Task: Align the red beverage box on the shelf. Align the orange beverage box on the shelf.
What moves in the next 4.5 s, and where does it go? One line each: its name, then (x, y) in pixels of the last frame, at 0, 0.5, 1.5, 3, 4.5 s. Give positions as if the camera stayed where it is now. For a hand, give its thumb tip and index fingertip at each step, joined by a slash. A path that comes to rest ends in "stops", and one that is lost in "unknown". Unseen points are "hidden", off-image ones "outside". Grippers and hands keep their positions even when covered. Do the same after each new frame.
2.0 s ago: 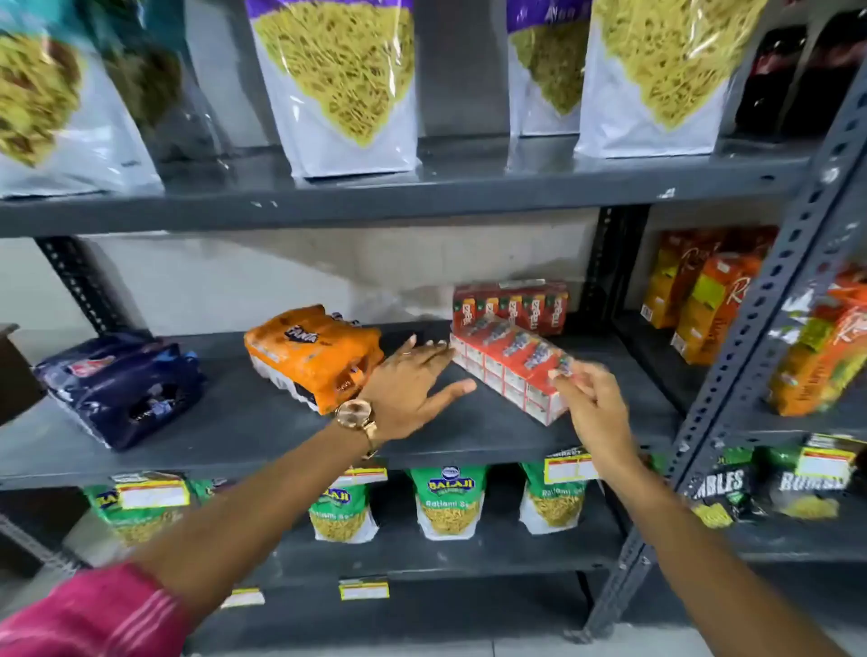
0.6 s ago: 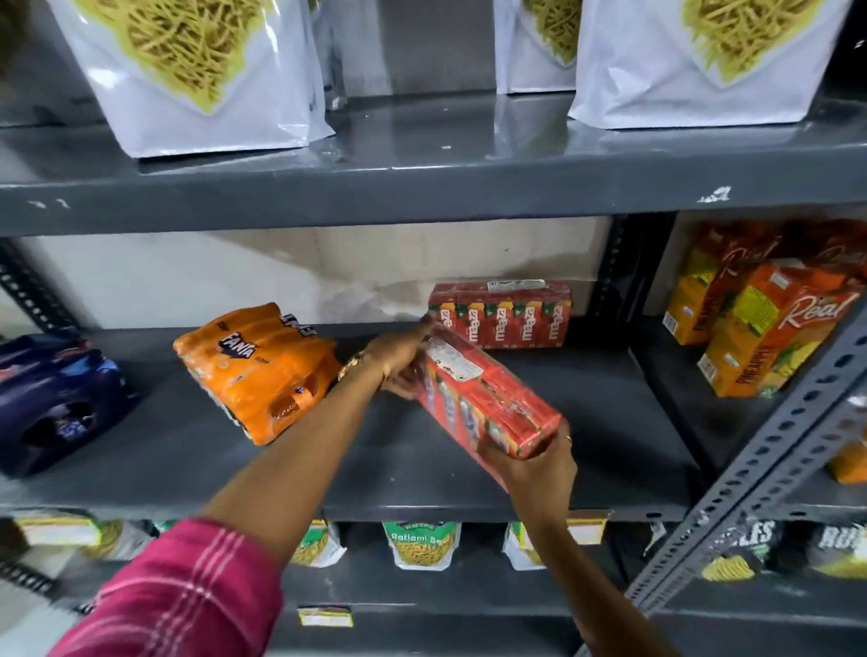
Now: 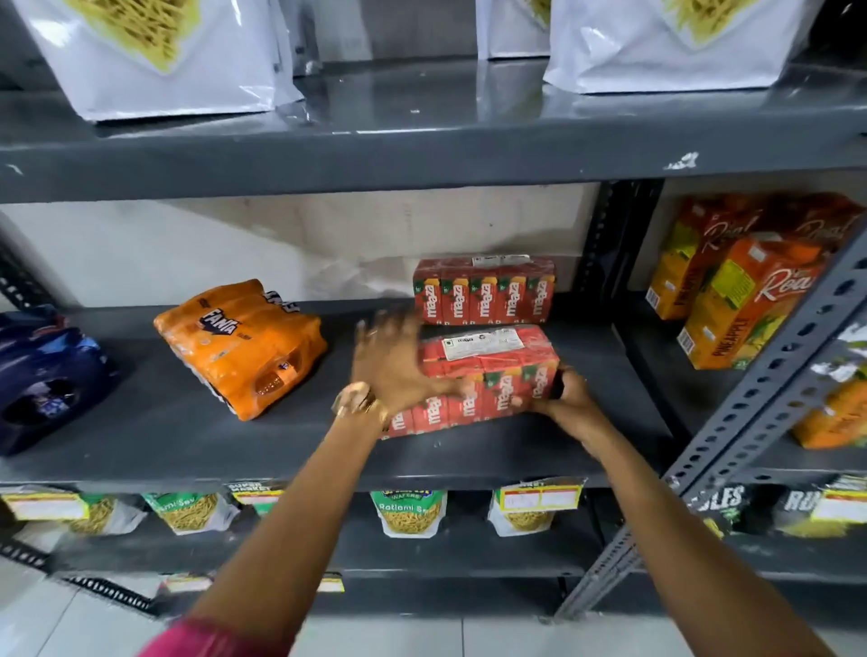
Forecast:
red Maaza juice carton pack: (471, 379) (461, 421) (509, 429) stops
orange Fanta bottle pack: (241, 345) (241, 345) (233, 341) (246, 359) (231, 406)
left hand: (477, 385)/(419, 306) (418, 484)/(380, 439) (253, 358)/(228, 318) (94, 291)/(152, 306) (144, 484)/(120, 423)
right hand: (511, 404)/(530, 368) (534, 482)/(548, 441) (325, 571)/(366, 474) (216, 383)/(309, 372) (248, 477)/(286, 443)

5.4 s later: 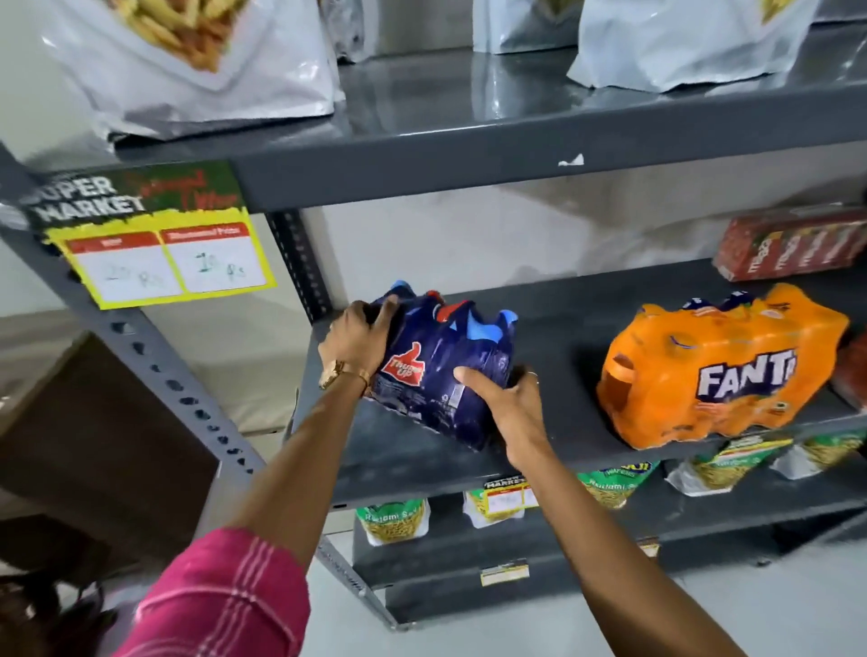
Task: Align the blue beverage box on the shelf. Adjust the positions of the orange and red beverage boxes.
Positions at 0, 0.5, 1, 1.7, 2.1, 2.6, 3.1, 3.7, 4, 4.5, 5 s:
red Maaza juice carton pack: (853, 371) (853, 371) (853, 371) (853, 371) (853, 371) (853, 371) (853, 371) (853, 371) (853, 371) (853, 371) (815, 364)
orange Fanta bottle pack: (722, 368) (722, 368) (722, 368) (722, 368) (722, 368) (722, 368) (722, 368) (685, 364) (685, 371) (705, 365) (705, 365)
blue Thums Up bottle pack: (436, 366) (455, 351) (459, 361) (438, 407) (432, 403) (429, 402) (386, 415) stops
left hand: (393, 297)/(372, 322) (404, 291)/(411, 326) (441, 425)/(384, 366) (389, 485)/(351, 455) (386, 485)/(341, 455) (365, 494)/(335, 456) (499, 528)/(434, 474) (663, 432)/(594, 409) (662, 439)/(620, 426) outside outside/(836, 388)
right hand: (455, 373)/(490, 366) (462, 387)/(500, 355) (497, 392)/(505, 381) (491, 479)/(515, 439) (485, 476)/(512, 426) (490, 476)/(507, 440) (596, 456)/(620, 414) (751, 432)/(752, 401) (760, 441)/(759, 412) outside outside

